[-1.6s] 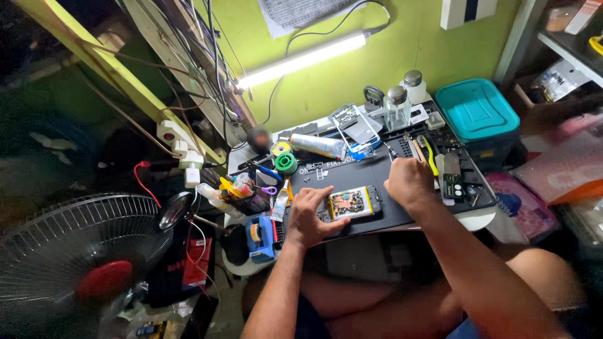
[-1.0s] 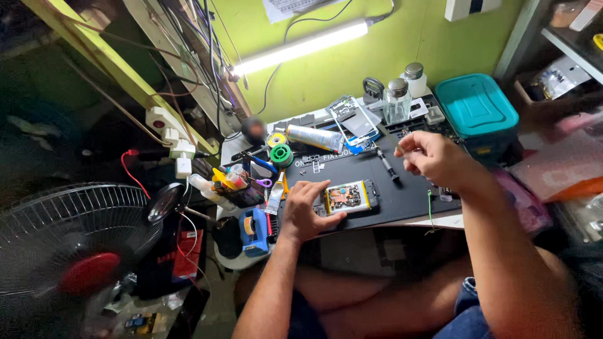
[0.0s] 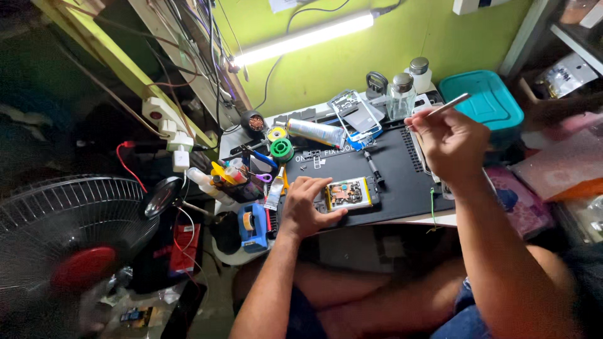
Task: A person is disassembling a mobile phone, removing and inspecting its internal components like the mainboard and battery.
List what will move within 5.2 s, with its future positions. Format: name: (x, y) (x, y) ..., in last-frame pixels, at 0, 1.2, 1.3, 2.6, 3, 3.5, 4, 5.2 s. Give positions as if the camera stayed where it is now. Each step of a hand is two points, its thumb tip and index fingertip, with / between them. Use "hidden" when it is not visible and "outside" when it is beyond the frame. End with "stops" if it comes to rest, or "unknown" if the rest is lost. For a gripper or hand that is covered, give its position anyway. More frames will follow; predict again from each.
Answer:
opened phone body with battery: (347, 195) (346, 193) (345, 192) (318, 199) (318, 199) (318, 199) (325, 197) (328, 196)
phone mainboard: (346, 193) (346, 193) (346, 193) (335, 183) (318, 183) (317, 196) stops
slim metal precision knife: (433, 112) (404, 150) stops
left hand: (345, 212)/(331, 180) (345, 213)/(333, 177) (345, 213)/(332, 176) (316, 198)/(320, 173) (317, 186)/(319, 174) (317, 183)/(314, 182) (316, 193)/(315, 189) (321, 200)/(313, 191)
right hand: (412, 120)/(416, 116) (376, 161)/(382, 158) (372, 164)/(378, 161) (345, 177)/(348, 176) (325, 173)/(331, 180) (327, 194)/(325, 184) (340, 193)/(337, 182) (348, 191)/(345, 181)

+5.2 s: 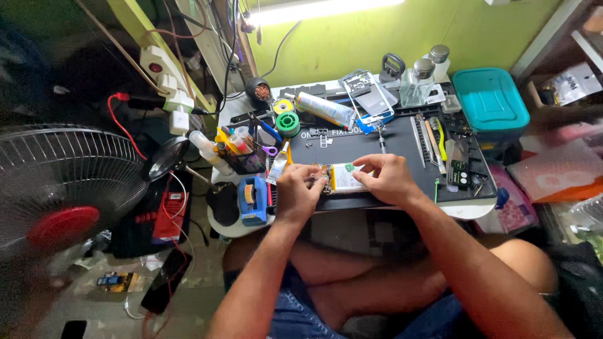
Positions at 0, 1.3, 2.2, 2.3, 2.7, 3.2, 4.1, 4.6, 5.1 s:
opened phone body with battery: (344, 178) (341, 160) (346, 190) (347, 190) (347, 189) (349, 186) (354, 184) stops
phone mainboard: (320, 178) (323, 144) (347, 163) (348, 163) (348, 161) (346, 158) (349, 158) stops
left hand: (326, 182)/(319, 171) (331, 156)/(327, 146) (340, 164)/(346, 171) (341, 164)/(347, 171) (336, 169)/(344, 168) (333, 165)/(343, 146) (336, 166)/(342, 147) (337, 172)/(343, 144) (337, 176)/(342, 145)
right hand: (356, 175)/(354, 164) (336, 185)/(355, 155) (350, 153)/(351, 148) (352, 156)/(353, 150) (354, 154)/(354, 148) (364, 159)/(361, 149) (355, 155)/(366, 152) stops

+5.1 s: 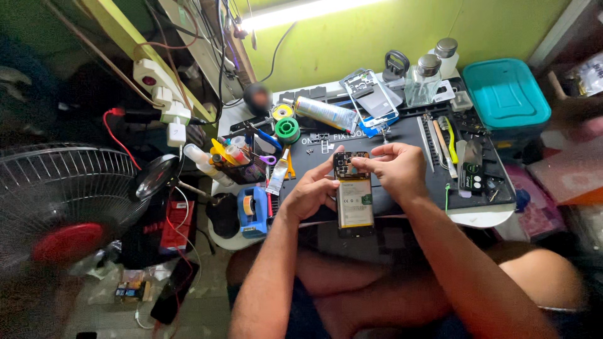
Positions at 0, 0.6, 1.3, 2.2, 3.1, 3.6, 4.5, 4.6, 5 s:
opened phone body with battery: (354, 195) (355, 195) (342, 204) stops
phone mainboard: (351, 165) (351, 165) (342, 173) (341, 172) (344, 173) (340, 169) stops
right hand: (353, 162)/(372, 156) (353, 160)/(373, 154) (344, 168)/(353, 170) (342, 167)/(345, 165) (338, 185)/(346, 154) (350, 179)/(346, 152) (349, 184)/(348, 153) (349, 186)/(348, 154) (345, 184)/(347, 151)

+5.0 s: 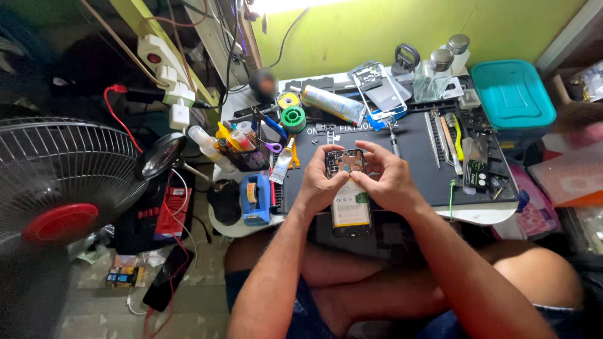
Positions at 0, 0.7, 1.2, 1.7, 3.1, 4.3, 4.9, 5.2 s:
opened phone body with battery: (350, 195) (350, 195) (350, 193) (347, 193) (348, 196) (348, 187) (349, 178) (349, 177)
phone mainboard: (345, 163) (345, 163) (343, 162) (343, 161) (344, 165) (336, 160) (336, 158) (332, 162)
left hand: (347, 175)/(344, 150) (344, 177)/(342, 151) (343, 175)/(341, 148) (351, 175)/(345, 149) (353, 177)/(344, 152) (331, 166)/(331, 141) (315, 152)/(327, 138) (313, 151)/(324, 136)
right hand: (352, 175)/(356, 142) (350, 175)/(351, 150) (355, 173)/(354, 151) (355, 170)/(355, 159) (353, 173)/(354, 162) (346, 193)/(347, 159) (339, 211)/(356, 145) (357, 210)/(356, 140)

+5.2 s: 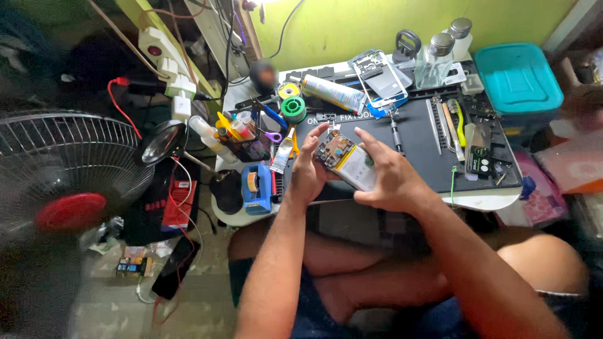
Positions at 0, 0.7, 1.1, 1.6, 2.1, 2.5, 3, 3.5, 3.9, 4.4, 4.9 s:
opened phone body with battery: (351, 163) (364, 163) (358, 163) (359, 160) (359, 166) (362, 171) (363, 170) (361, 166) stops
phone mainboard: (334, 149) (336, 163) (330, 162) (333, 162) (334, 165) (332, 169) (328, 170) (330, 163) stops
white phone mid-frame: (379, 78) (379, 78) (379, 78) (373, 78) (381, 68) (369, 146) (365, 168) (363, 160) (399, 110) (375, 124) (361, 161)
left hand: (314, 138)/(325, 124) (332, 148)/(339, 130) (327, 147)/(336, 130) (330, 147)/(338, 136) (323, 140)/(340, 138) (314, 137)/(336, 141) (324, 139)/(335, 134) (315, 131)/(331, 126) (327, 149)/(334, 119) (305, 131)/(331, 120) (322, 137)/(339, 130)
right hand: (359, 195)/(357, 125) (380, 188)/(367, 126) (371, 192)/(364, 126) (356, 104)/(405, 80) (368, 98)/(411, 76) (392, 175)/(385, 129) (395, 141)/(382, 153) (387, 155)/(378, 154) (433, 114)/(412, 114) (408, 140)/(397, 132) (375, 186)/(365, 161)

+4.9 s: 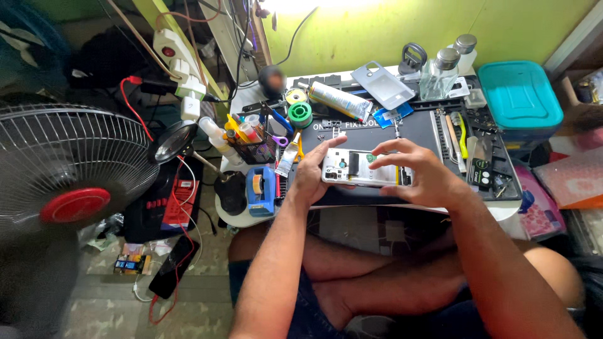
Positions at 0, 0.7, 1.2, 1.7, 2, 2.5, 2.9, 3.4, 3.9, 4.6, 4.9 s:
opened phone body with battery: (366, 170) (370, 169) (367, 157) (366, 152) (366, 152) (371, 163) (371, 162) (366, 159) (371, 171) stops
white phone mid-frame: (366, 169) (369, 168) (367, 156) (365, 152) (365, 151) (372, 162) (371, 162) (365, 157) (370, 170) (367, 176) (369, 170)
left hand: (327, 143)/(344, 137) (333, 153)/(344, 138) (330, 151)/(333, 133) (330, 149)/(330, 132) (329, 150)/(330, 133) (337, 153)/(340, 135) (336, 152)/(340, 134) (323, 145)/(332, 142) (339, 152)/(344, 150) (333, 153)/(341, 143) (344, 165)/(343, 139)
right hand: (379, 193)/(370, 168) (380, 194)/(373, 162) (397, 151)/(401, 132) (396, 152)/(395, 168) (398, 152)/(396, 167) (405, 137)/(403, 156) (410, 137)/(406, 152) (403, 144)/(396, 144) (385, 170)/(382, 161) (379, 171)/(378, 162) (378, 167)/(378, 158)

